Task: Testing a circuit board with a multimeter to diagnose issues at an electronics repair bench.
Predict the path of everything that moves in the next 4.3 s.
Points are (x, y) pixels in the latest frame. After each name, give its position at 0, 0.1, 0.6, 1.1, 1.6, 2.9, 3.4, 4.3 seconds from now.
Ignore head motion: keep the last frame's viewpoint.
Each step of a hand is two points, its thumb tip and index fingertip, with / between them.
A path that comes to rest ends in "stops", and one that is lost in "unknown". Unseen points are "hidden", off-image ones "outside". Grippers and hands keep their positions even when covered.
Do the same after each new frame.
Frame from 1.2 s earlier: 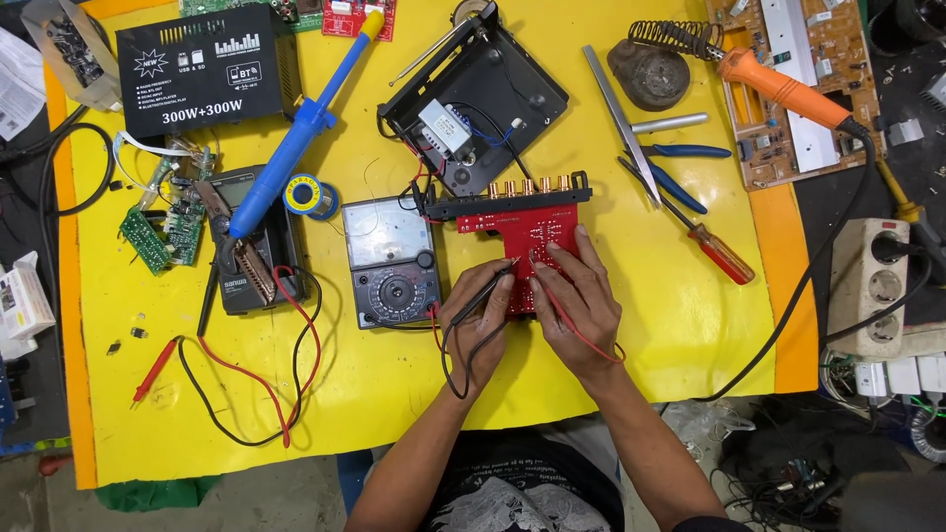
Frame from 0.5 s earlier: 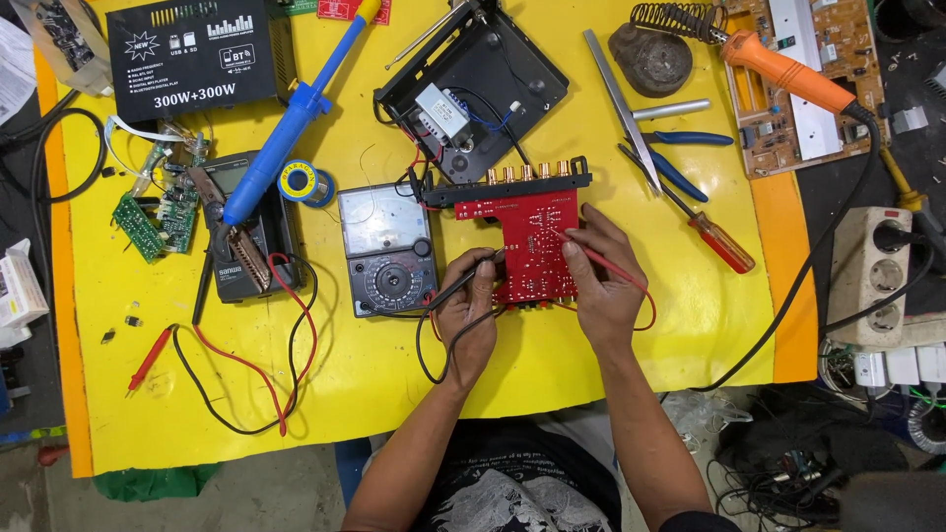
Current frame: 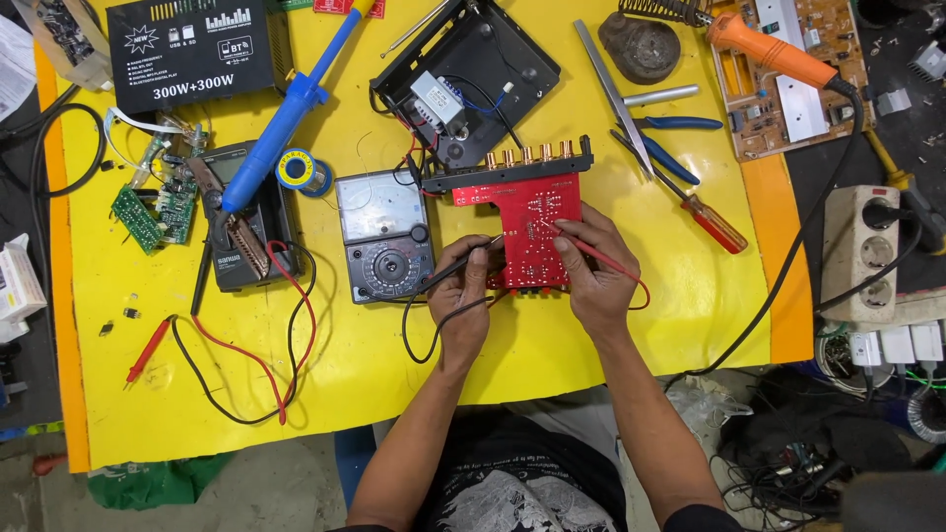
black multimeter probe: (449, 270) (450, 270) (445, 275) (447, 276) (446, 276) (464, 277) (475, 265) (453, 271)
left hand: (478, 252)/(490, 240) (477, 253)/(490, 242) (474, 257)/(487, 246) (475, 258)/(486, 248) (475, 259)/(486, 250) (493, 255)/(500, 244) (507, 246)/(502, 228) (474, 254)/(481, 245)

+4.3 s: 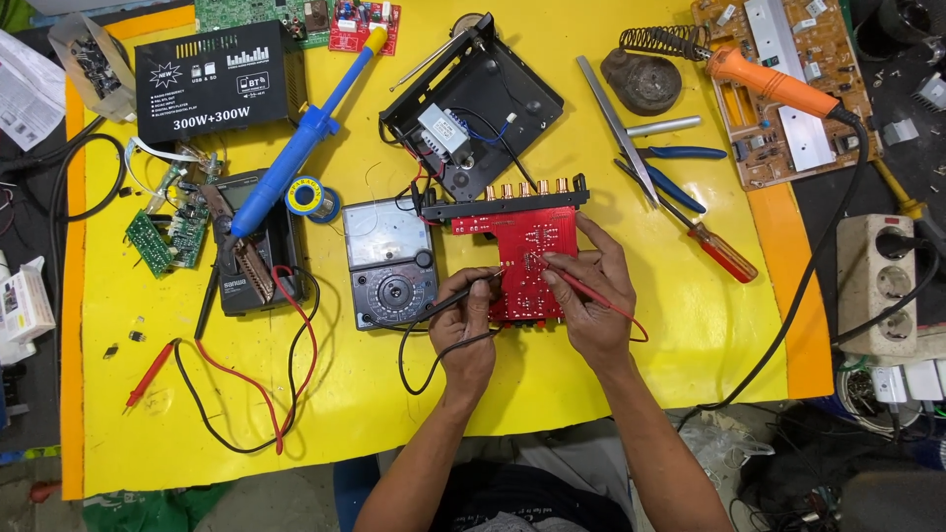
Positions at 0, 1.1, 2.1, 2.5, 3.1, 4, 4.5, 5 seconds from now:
black multimeter probe: (454, 299) (438, 301) (520, 371) (509, 372) (518, 322) (483, 310) stops
red multimeter probe: (585, 290) (577, 300) (578, 298) (576, 299) (586, 281) (593, 280) (578, 295) (563, 309)
left hand: (475, 281)/(482, 272) (466, 286)/(476, 282) (526, 369)/(541, 351) (524, 359)/(530, 337) (504, 309)/(502, 280) (507, 293)/(513, 278) stops
right hand: (548, 270)/(548, 254) (546, 273)/(546, 259) (543, 276)/(550, 254) (545, 274)/(547, 258) (550, 266)/(550, 254) (551, 270)/(550, 261) (541, 280)/(541, 267) (529, 288)/(536, 271)

